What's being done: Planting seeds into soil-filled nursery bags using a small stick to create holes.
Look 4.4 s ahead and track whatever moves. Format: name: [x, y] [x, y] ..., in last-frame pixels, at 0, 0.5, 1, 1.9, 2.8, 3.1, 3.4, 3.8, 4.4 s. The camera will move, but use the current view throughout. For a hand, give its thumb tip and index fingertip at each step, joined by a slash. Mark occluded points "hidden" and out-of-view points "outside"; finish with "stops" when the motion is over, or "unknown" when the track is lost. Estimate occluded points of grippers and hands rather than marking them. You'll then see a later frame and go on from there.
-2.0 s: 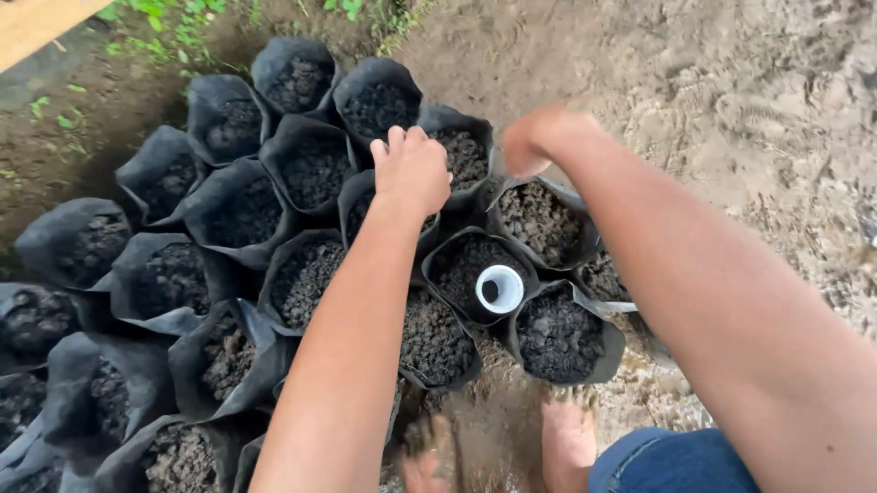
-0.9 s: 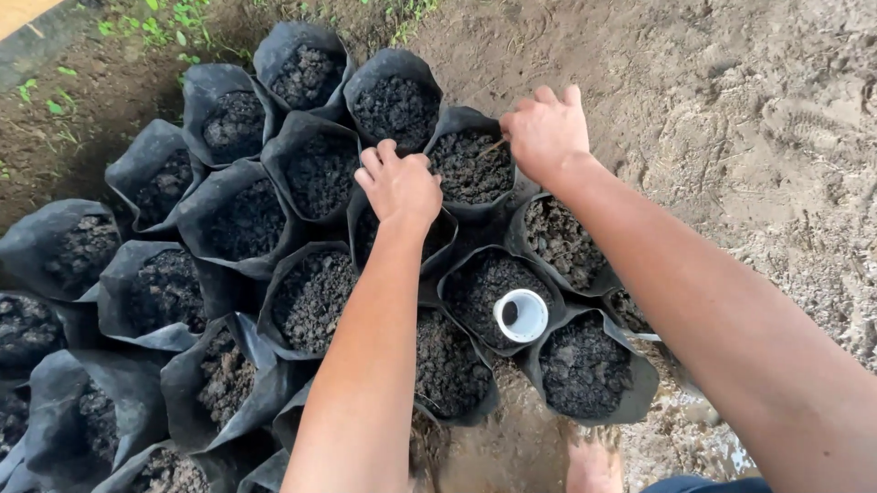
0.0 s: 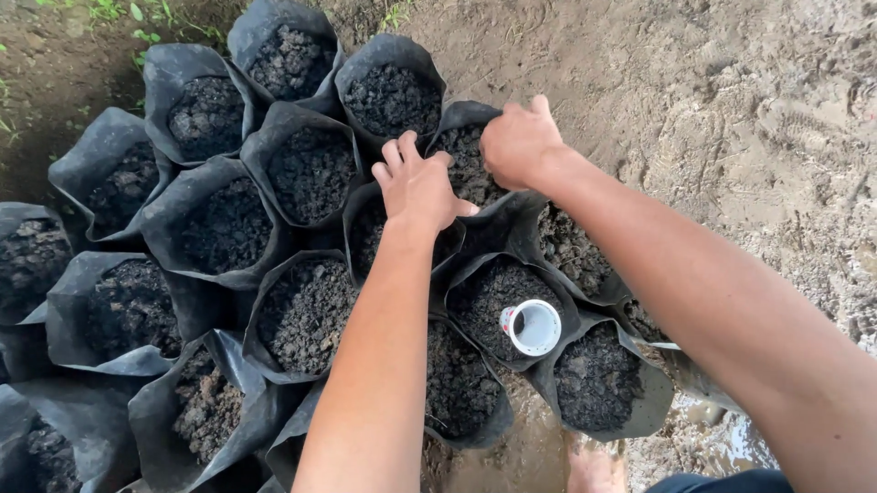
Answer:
left hand: [477, 209]/[449, 169] [468, 210]/[438, 147] [476, 212]/[444, 153] [470, 215]/[438, 145] [469, 215]/[439, 145] [484, 211]/[449, 146] [483, 213]/[454, 147] stops
right hand: [489, 165]/[512, 173] [491, 139]/[496, 145] [505, 137]/[519, 145] [500, 152]/[503, 153] [488, 170]/[494, 170] [496, 127]/[509, 133] [506, 150]/[512, 158] [495, 157]/[495, 154] [496, 181]/[508, 177]

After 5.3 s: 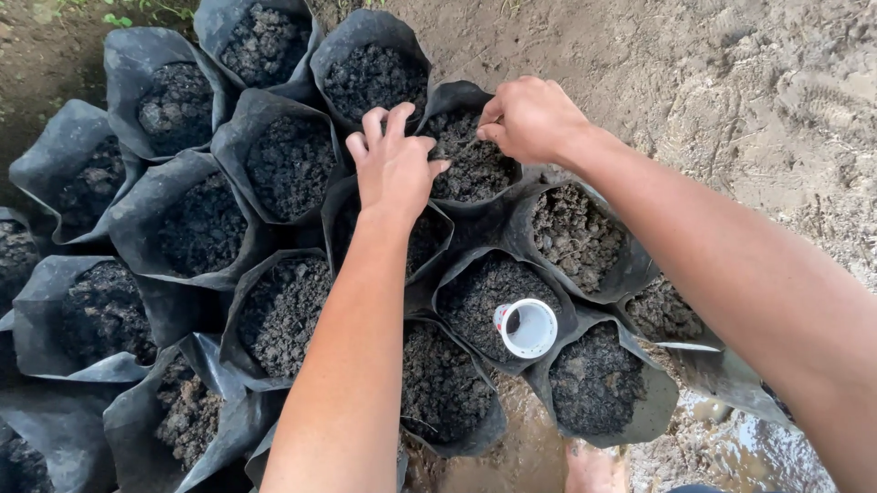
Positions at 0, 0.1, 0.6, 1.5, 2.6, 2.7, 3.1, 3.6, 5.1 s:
left hand: [445, 167]/[431, 158] [441, 162]/[426, 156] [458, 160]/[442, 157] [443, 154]/[418, 150] [407, 163]/[425, 120] [407, 164]/[423, 122] [414, 170]/[432, 124] [417, 157]/[432, 117] [412, 164]/[427, 129]
right hand: [477, 135]/[481, 137] [475, 138]/[480, 140] [471, 142]/[474, 146] [504, 135]/[500, 146] [456, 138]/[456, 138] [464, 126]/[473, 125] [496, 106]/[507, 130] [493, 121]/[497, 129] [458, 138]/[455, 142]

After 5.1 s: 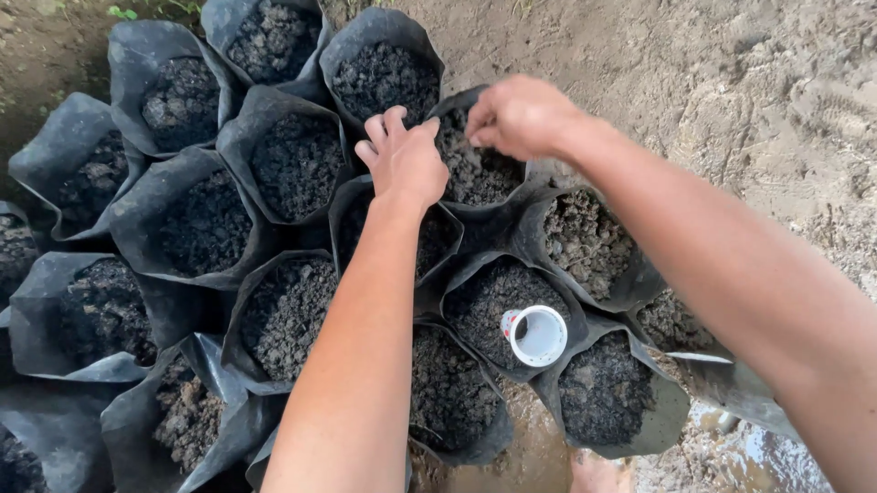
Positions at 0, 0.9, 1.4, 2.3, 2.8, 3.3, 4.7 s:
small thin wooden stick: hidden [470, 153] [485, 121] [474, 135] [477, 145] [475, 143] [488, 125]
left hand: [423, 166]/[439, 131] [470, 170]/[460, 153] [471, 151]/[447, 168] [473, 153]/[439, 171] [458, 148]/[443, 156] [463, 146]/[446, 146] [467, 93]/[453, 101]
right hand: [471, 140]/[468, 144] [488, 149]/[480, 148] [505, 118]/[502, 115] [499, 133]/[495, 136] [499, 140]/[491, 142] [496, 143]/[487, 144] [514, 129]/[501, 135]

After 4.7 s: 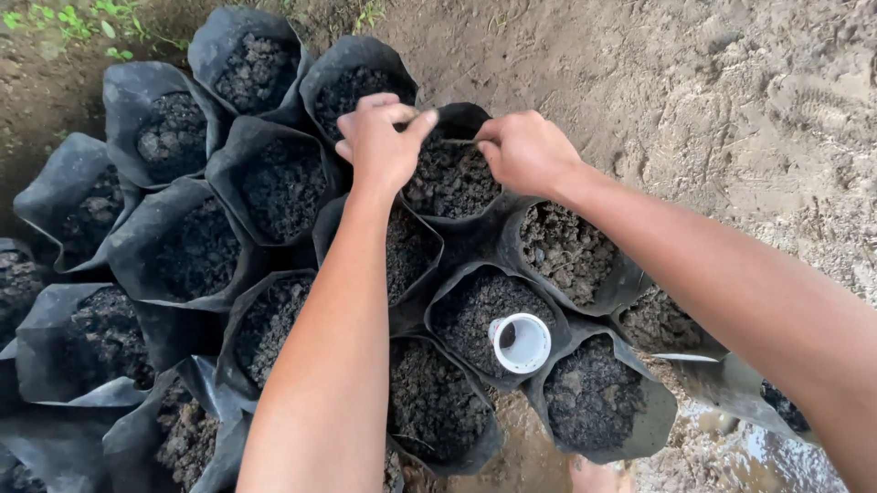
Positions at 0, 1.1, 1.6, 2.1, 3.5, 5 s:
small thin wooden stick: [460, 141] [460, 164] [462, 154] [463, 165] [465, 156] hidden
left hand: [436, 112]/[426, 120] [437, 164]/[433, 147] [427, 168]/[434, 156] [461, 177]/[435, 161] [446, 102]/[419, 135] [399, 169]/[407, 155]

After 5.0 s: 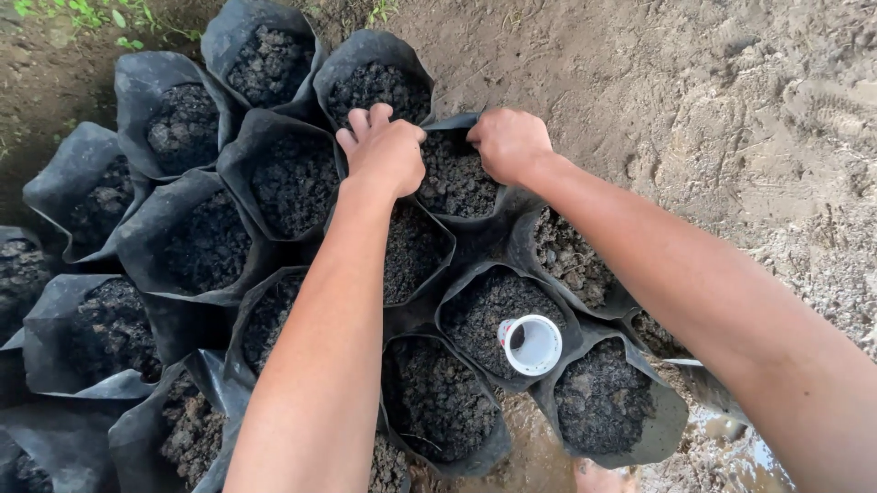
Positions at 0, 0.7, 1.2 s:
right hand: [480, 144]/[480, 149] [465, 149]/[454, 150] [514, 130]/[489, 129]

